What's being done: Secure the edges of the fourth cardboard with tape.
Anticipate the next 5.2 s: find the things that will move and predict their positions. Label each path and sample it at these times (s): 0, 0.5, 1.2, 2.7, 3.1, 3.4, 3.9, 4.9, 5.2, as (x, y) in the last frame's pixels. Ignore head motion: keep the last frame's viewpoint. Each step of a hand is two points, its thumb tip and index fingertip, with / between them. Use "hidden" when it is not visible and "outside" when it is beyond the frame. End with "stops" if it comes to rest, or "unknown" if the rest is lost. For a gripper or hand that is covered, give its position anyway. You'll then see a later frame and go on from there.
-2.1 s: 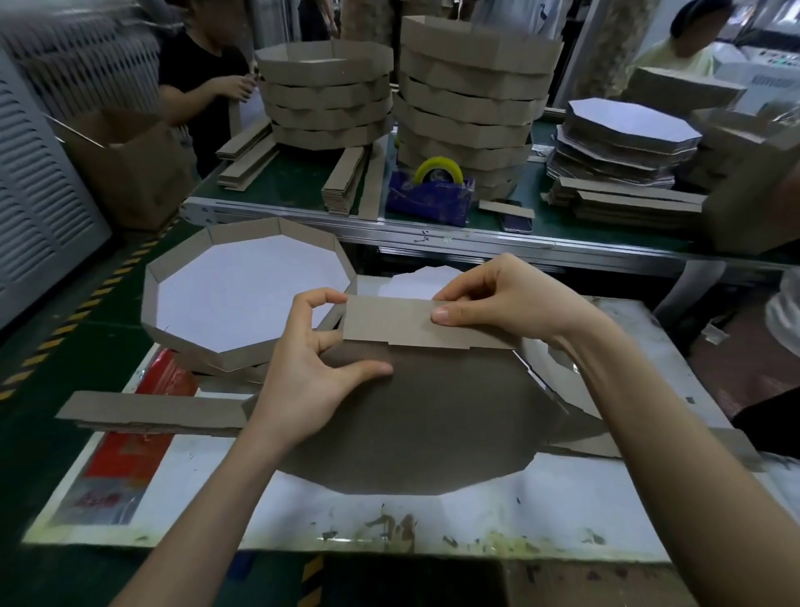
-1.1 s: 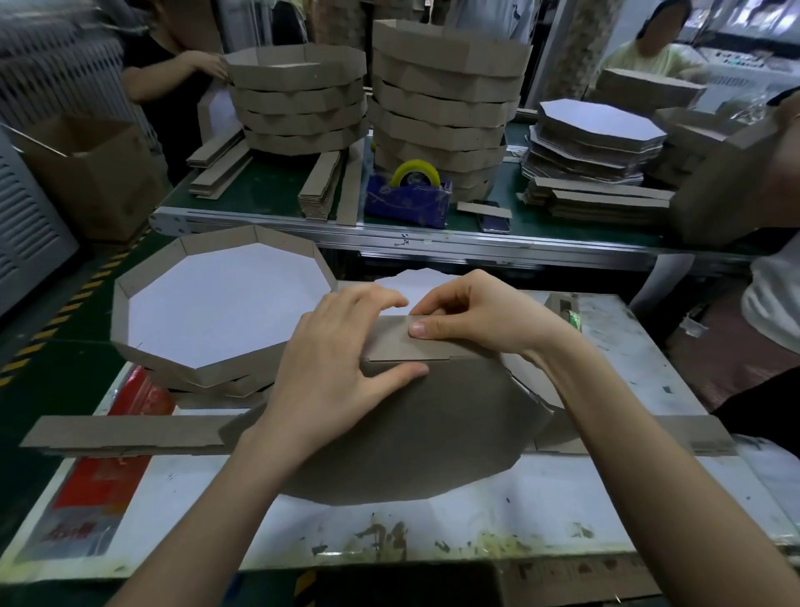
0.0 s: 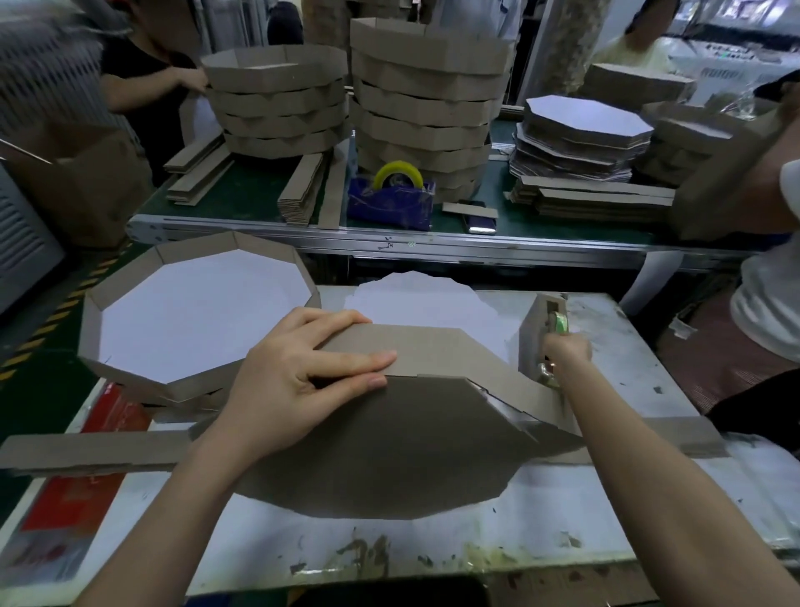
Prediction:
polygonal cardboard tray with rim strip: (390, 426) (394, 415) (398, 419) (366, 430) (348, 456) (335, 460) (332, 456) (345, 441) (352, 439)
piece of clear tape: hidden hidden hidden (405, 268) (383, 365) (392, 378) (382, 397) hidden hidden
left hand: (379, 372)/(392, 343) (382, 368)/(391, 344) (389, 374)/(401, 347) (373, 369)/(393, 342) (362, 399)/(346, 341) (352, 402)/(366, 350) (352, 396)/(393, 358) (398, 396)/(402, 351) (383, 419)/(380, 336)
right hand: (548, 346)/(548, 348) (550, 371)/(554, 378) (551, 360)/(550, 372) (408, 268)/(405, 242) (404, 359)/(385, 358) (420, 421)/(376, 414) (408, 439)/(364, 430) (480, 396)/(442, 413) (485, 332)/(466, 320)

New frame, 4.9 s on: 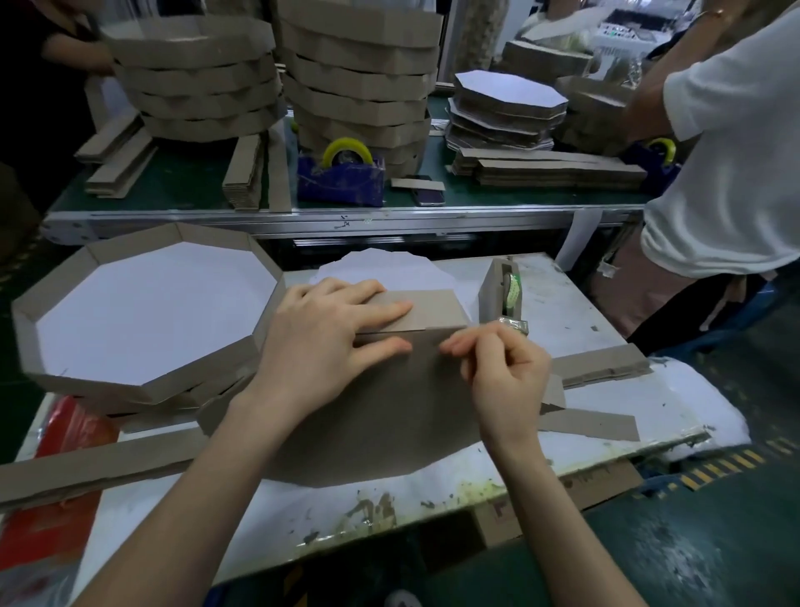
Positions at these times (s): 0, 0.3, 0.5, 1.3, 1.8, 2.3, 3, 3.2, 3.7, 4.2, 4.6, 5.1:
polygonal cardboard tray with rim strip: (365, 392) (366, 393) (367, 393) (381, 398) (364, 399) (372, 399) (393, 383) (398, 377) (419, 364) (416, 366) (401, 370) (394, 373)
left hand: (411, 342)/(403, 305) (393, 370)/(378, 296) (447, 355)/(414, 257) (363, 369)/(331, 292) (385, 367)/(370, 296) (388, 353)/(402, 325) (412, 323)/(428, 300) (409, 321)/(421, 299) (430, 311)/(441, 292) (425, 309)/(438, 288) (403, 310)/(414, 285) (398, 313)/(409, 288)
right hand: (478, 334)/(451, 351) (470, 281)/(451, 274) (450, 287)/(453, 327) (413, 299)/(417, 311) (401, 307)/(402, 313) (410, 310)/(414, 319) (504, 292)/(503, 293) (503, 317)/(510, 318) (505, 314)/(509, 318) (509, 329)/(505, 337) stops

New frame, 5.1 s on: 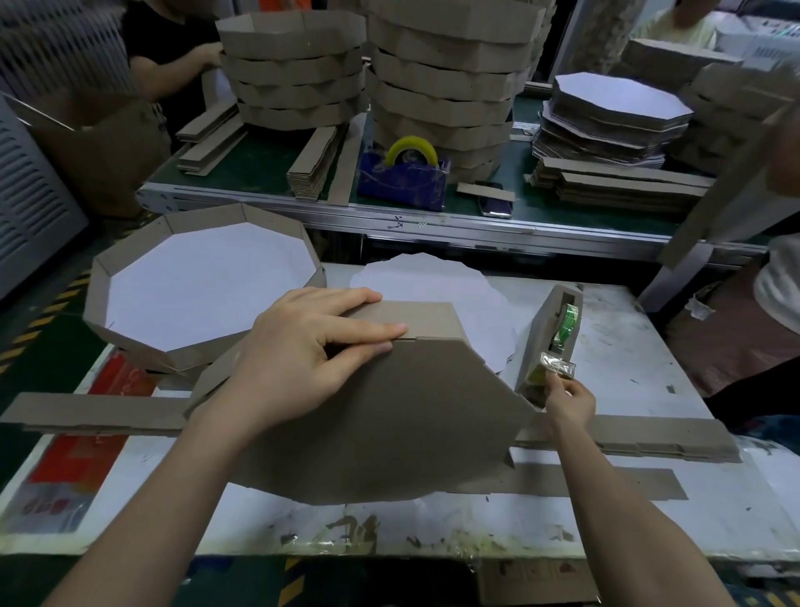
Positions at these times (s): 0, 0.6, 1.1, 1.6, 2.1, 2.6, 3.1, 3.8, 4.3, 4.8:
polygonal cardboard tray with rim strip: (362, 407) (360, 405) (345, 412) (330, 423) (323, 428) (327, 428) (328, 425) (341, 420) (332, 423) (362, 436)
piece of clear tape: hidden hidden (439, 267) (382, 346) (380, 366) (388, 373) (386, 372) hidden hidden hidden
left hand: (383, 340)/(403, 314) (382, 340)/(405, 317) (389, 351)/(397, 294) (375, 364)/(379, 300) (370, 364)/(411, 330) (406, 348)/(414, 334) (396, 359)/(415, 334) (391, 384)/(394, 314) (454, 401)/(451, 284) (364, 392)/(362, 299)
right hand: (549, 376)/(544, 385) (546, 353)/(534, 357) (457, 271)/(446, 259) (403, 351)/(387, 349) (390, 374)/(394, 349) (391, 373)/(428, 299) (406, 374)/(466, 282) (474, 311)/(462, 291) (450, 333)/(446, 365) (420, 325)/(426, 340)

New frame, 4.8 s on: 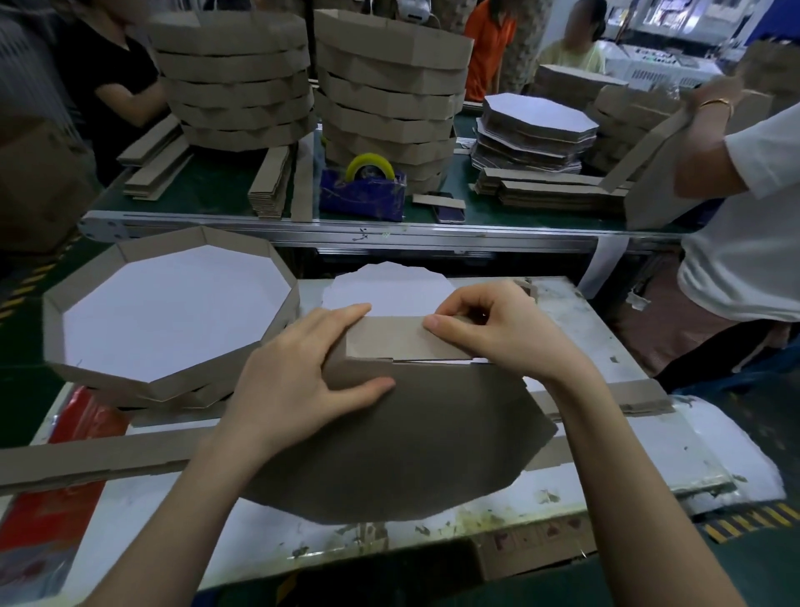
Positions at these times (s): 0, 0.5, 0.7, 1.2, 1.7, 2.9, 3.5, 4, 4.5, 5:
polygonal cardboard tray with rim strip: (390, 423) (386, 426) (388, 427) (390, 423) (400, 418) (434, 406) (430, 403) (394, 416) (370, 427) (361, 431)
piece of clear tape: hidden hidden hidden hidden hidden hidden hidden hidden (396, 337) (396, 365)
left hand: (391, 381)/(372, 301) (398, 376)/(386, 317) (402, 375)/(408, 326) (412, 366)/(423, 325) (420, 355)/(436, 335) (462, 326)/(463, 312) (453, 327)/(459, 309) (395, 347)/(411, 313) (391, 357)/(377, 275) (384, 358)/(404, 326)
right hand: (426, 318)/(433, 331) (412, 334)/(415, 340) (410, 335)/(413, 344) (433, 319)/(439, 348) (516, 305)/(505, 302) (533, 340)/(523, 344) (527, 366)/(524, 370) (462, 272)/(478, 242) (425, 325)/(406, 331) (427, 369)/(403, 376)

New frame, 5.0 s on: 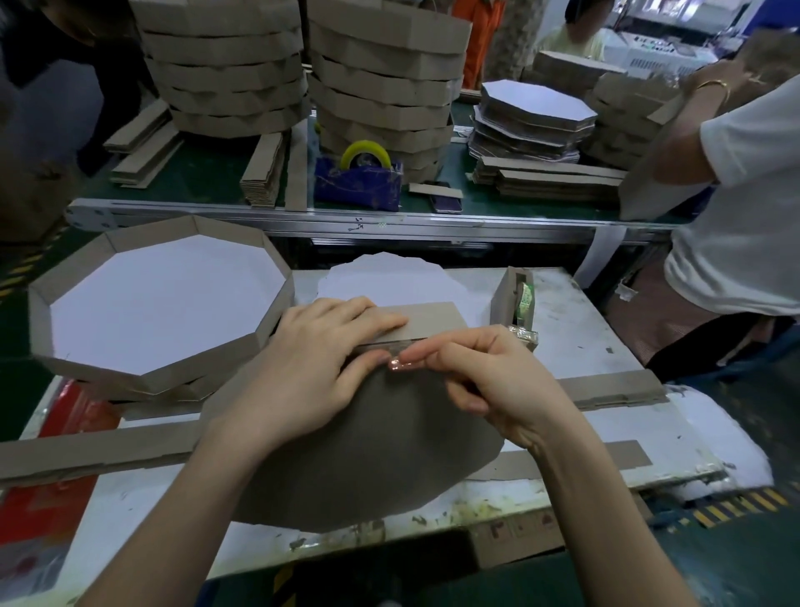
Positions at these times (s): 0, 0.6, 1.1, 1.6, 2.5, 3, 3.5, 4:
polygonal cardboard tray with rim strip: (359, 423) (360, 420) (364, 411) (387, 405) (408, 400) (405, 400) (393, 400) (353, 409)
left hand: (382, 349)/(402, 316) (396, 325)/(415, 306) (408, 335)/(405, 301) (458, 339)/(451, 285) (450, 328)/(435, 295) (447, 329)/(433, 295) (448, 337)/(417, 292) (393, 355)/(370, 272)
right hand: (427, 360)/(402, 368) (422, 372)/(391, 363) (476, 345)/(461, 363) (524, 316)/(517, 307) (532, 321)/(525, 324) (515, 357)/(513, 363) (506, 322)/(505, 311) (412, 321)/(390, 280)

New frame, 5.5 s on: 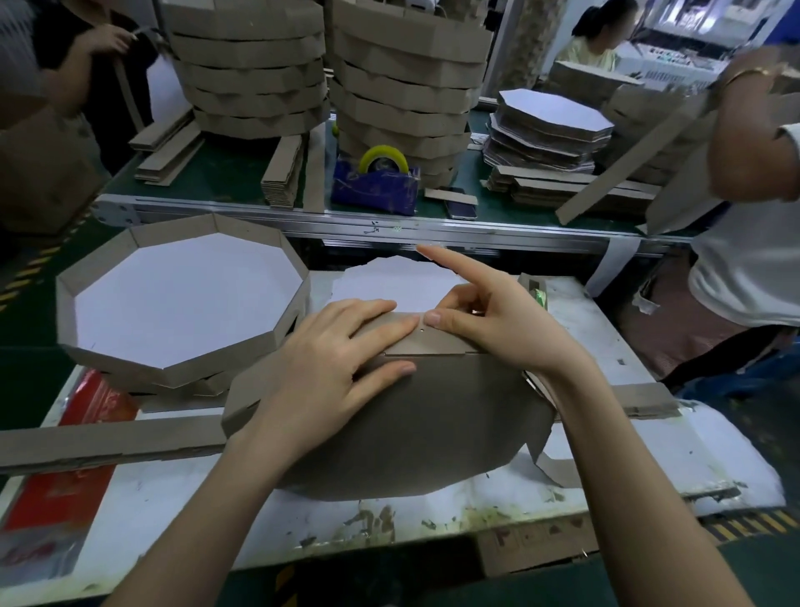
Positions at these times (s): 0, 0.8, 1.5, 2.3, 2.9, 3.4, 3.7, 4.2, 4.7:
piece of clear tape: hidden hidden (447, 321) (442, 333) (441, 355) (448, 355) (444, 358) hidden hidden
left hand: (406, 357)/(407, 312) (408, 351)/(424, 324) (418, 351)/(423, 345) (416, 354)/(439, 301) (419, 351)/(433, 312) (466, 342)/(459, 316) (463, 337)/(457, 310) (449, 341)/(438, 306) (432, 382)/(438, 292)
right hand: (424, 312)/(416, 242) (424, 312)/(415, 248) (445, 292)/(453, 255) (458, 349)/(451, 340) (435, 375)/(458, 360) (441, 363)/(497, 377) (451, 362)/(494, 385) (484, 388)/(502, 413) (476, 303)/(467, 337)

